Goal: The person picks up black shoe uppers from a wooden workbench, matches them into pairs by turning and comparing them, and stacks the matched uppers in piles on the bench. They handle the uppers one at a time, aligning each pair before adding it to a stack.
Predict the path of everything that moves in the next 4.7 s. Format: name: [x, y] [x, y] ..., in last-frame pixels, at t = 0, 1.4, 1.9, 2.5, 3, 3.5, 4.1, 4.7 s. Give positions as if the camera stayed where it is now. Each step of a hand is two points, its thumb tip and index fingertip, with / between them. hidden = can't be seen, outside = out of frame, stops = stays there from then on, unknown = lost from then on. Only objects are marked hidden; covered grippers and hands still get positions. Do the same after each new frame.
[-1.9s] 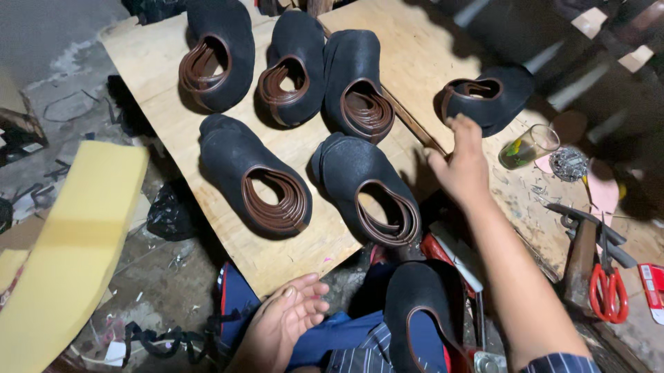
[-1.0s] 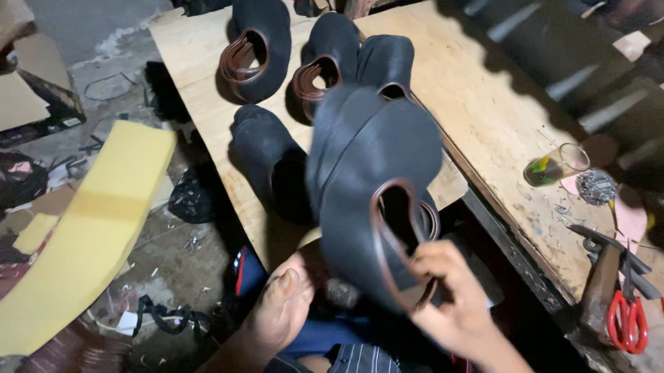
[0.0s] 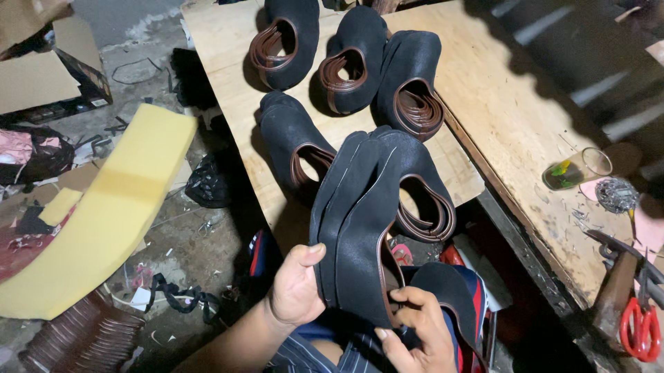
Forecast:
small bunch of black shoe uppers: [358, 233] [360, 234] [346, 209] [322, 242] [336, 229] [359, 243] [369, 267] [504, 129]
left hand: [318, 245]/[363, 247] [341, 270]/[360, 251] [312, 248]/[330, 231] [265, 230]/[270, 255] [267, 225]/[289, 226] [328, 250]/[339, 223] [348, 270]/[346, 258] [331, 266]/[353, 257]
right hand: [381, 333]/[395, 322] [377, 326]/[386, 316] [408, 315]/[423, 305] [362, 336]/[368, 321] [408, 317]/[423, 304] [385, 345]/[400, 326] [379, 344]/[385, 318] [484, 193]/[496, 186]

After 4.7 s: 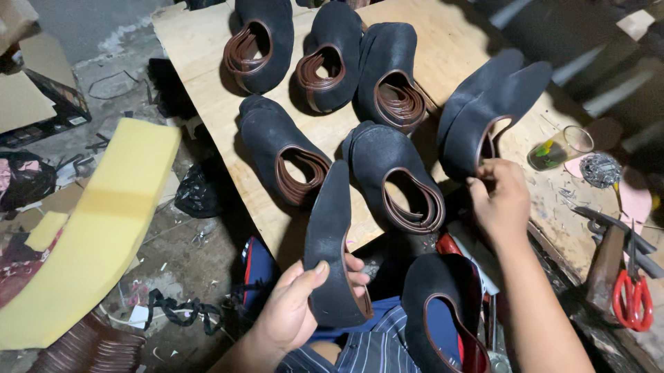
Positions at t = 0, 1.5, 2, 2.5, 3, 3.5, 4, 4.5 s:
small bunch of black shoe uppers: [486, 114] [451, 125] stops
black shoe upper with brown trim: [442, 303] [449, 283] [385, 260] [351, 249] [324, 251] [322, 222] [318, 230] [313, 230]
nested stack of black shoe uppers: [392, 176] [392, 176] [392, 176] [392, 176] [390, 173] [380, 240] [368, 242] [371, 242]
left hand: [325, 267]/[347, 256] [368, 285]/[380, 263] [360, 298]/[374, 259] [354, 301]/[370, 250] [335, 304]/[345, 270] [348, 282]/[341, 258] [349, 285]/[353, 255] [344, 283]/[349, 255]
right hand: [472, 179]/[483, 171] outside/[451, 354] [399, 356]/[404, 328] [385, 327]/[397, 295] [403, 236]/[404, 209] [401, 320]/[411, 284] [386, 315]/[403, 295] [391, 316]/[410, 310]

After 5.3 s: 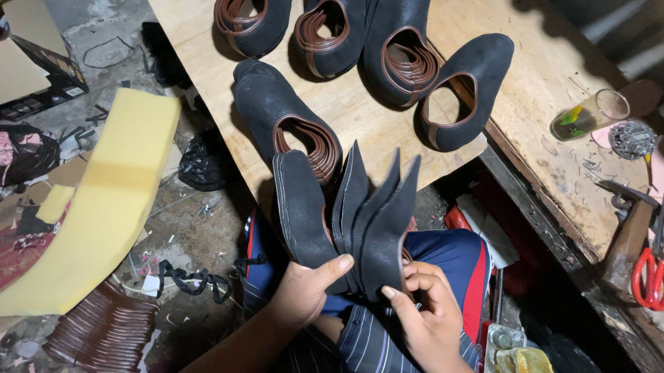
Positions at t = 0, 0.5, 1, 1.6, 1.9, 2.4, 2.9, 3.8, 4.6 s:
black shoe upper with brown trim: [306, 212] [304, 210] [328, 174] [336, 207] [336, 203] hidden hidden hidden hidden
nested stack of black shoe uppers: [376, 226] [384, 228] [401, 177] [432, 169] [413, 196] [374, 217] [311, 216] [265, 214] [285, 206]
left hand: [346, 262]/[347, 228] [340, 260]/[348, 224] [346, 211]/[351, 197] [352, 253]/[363, 221] [358, 244]/[369, 216] [351, 259]/[369, 226] [268, 250]/[299, 235] [241, 258]/[283, 218] [327, 250]/[327, 234]
right hand: [389, 294]/[405, 288] [400, 303]/[418, 297] [418, 219]/[433, 216] [436, 228]/[453, 224] [430, 273]/[449, 268] [403, 296]/[420, 290] [427, 274]/[445, 261] [418, 264]/[426, 252] [443, 266]/[438, 238]

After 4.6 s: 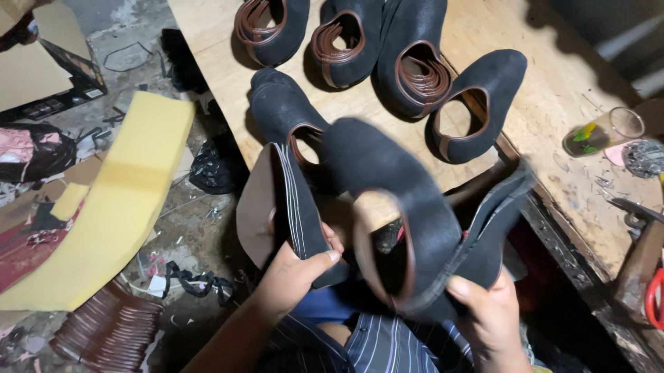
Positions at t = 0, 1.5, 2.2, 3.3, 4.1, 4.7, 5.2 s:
small bunch of black shoe uppers: [477, 104] [477, 104] [469, 131] [412, 249] [399, 253] [409, 248] hidden
nested stack of black shoe uppers: [296, 212] [336, 229] [307, 227] [353, 239] [345, 229] [368, 225] [529, 37]
left hand: [334, 258]/[335, 241] [359, 289]/[359, 254] [330, 276]/[330, 248] [352, 261]/[367, 231] [302, 231]/[345, 211] [333, 234]/[352, 234] unknown
right hand: [451, 278]/[446, 250] [394, 291]/[393, 256] [462, 175]/[472, 170] [429, 311]/[425, 285] [408, 356]/[406, 309] [377, 326]/[393, 256] [479, 104]/[513, 53]

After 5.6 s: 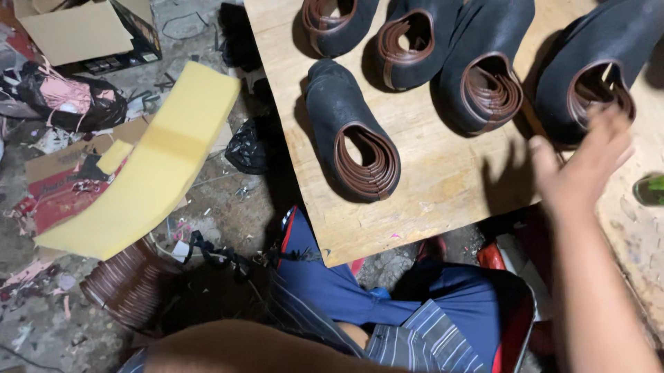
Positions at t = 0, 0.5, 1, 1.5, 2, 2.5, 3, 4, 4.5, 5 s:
thick nested stack of black shoe uppers: [351, 132] [351, 132] [341, 186] [364, 226] [368, 226] [338, 219] [344, 223] [332, 237] [348, 235] [350, 225]
right hand: [533, 143]/[587, 113] [360, 224]/[368, 181] [361, 261]/[370, 218] [386, 301]/[400, 280] [383, 301]/[394, 283] [419, 286]/[431, 279] [403, 297]/[407, 282] [413, 326]/[402, 271] [371, 328]/[390, 297] [375, 318]/[397, 290]

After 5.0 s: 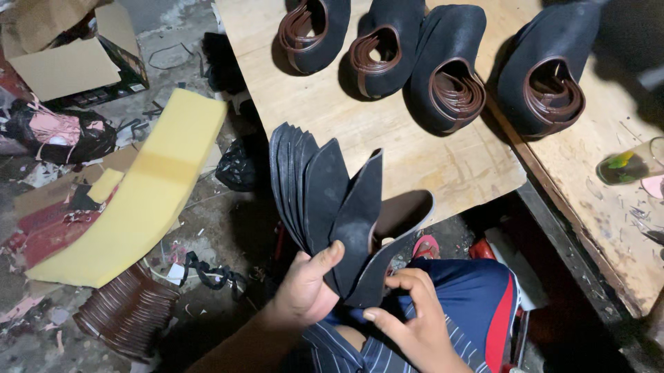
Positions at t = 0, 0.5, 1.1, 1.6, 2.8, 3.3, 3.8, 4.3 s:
thick nested stack of black shoe uppers: [330, 212] [343, 220] [338, 230] [343, 221] [304, 228] [306, 231] [312, 228] [319, 228]
left hand: [336, 243]/[355, 224] [333, 240]/[360, 246] [290, 216]/[327, 247] [326, 236]/[356, 226] [258, 214]/[284, 249] [264, 218]/[288, 255] [264, 216]/[306, 236] [280, 227]/[316, 232]
right hand: [370, 315]/[389, 285] [401, 299]/[403, 289] [422, 313]/[405, 288] [389, 312]/[381, 279] [408, 255]/[408, 224] [399, 278]/[394, 252] [400, 289]/[393, 264] [394, 309]/[387, 266]

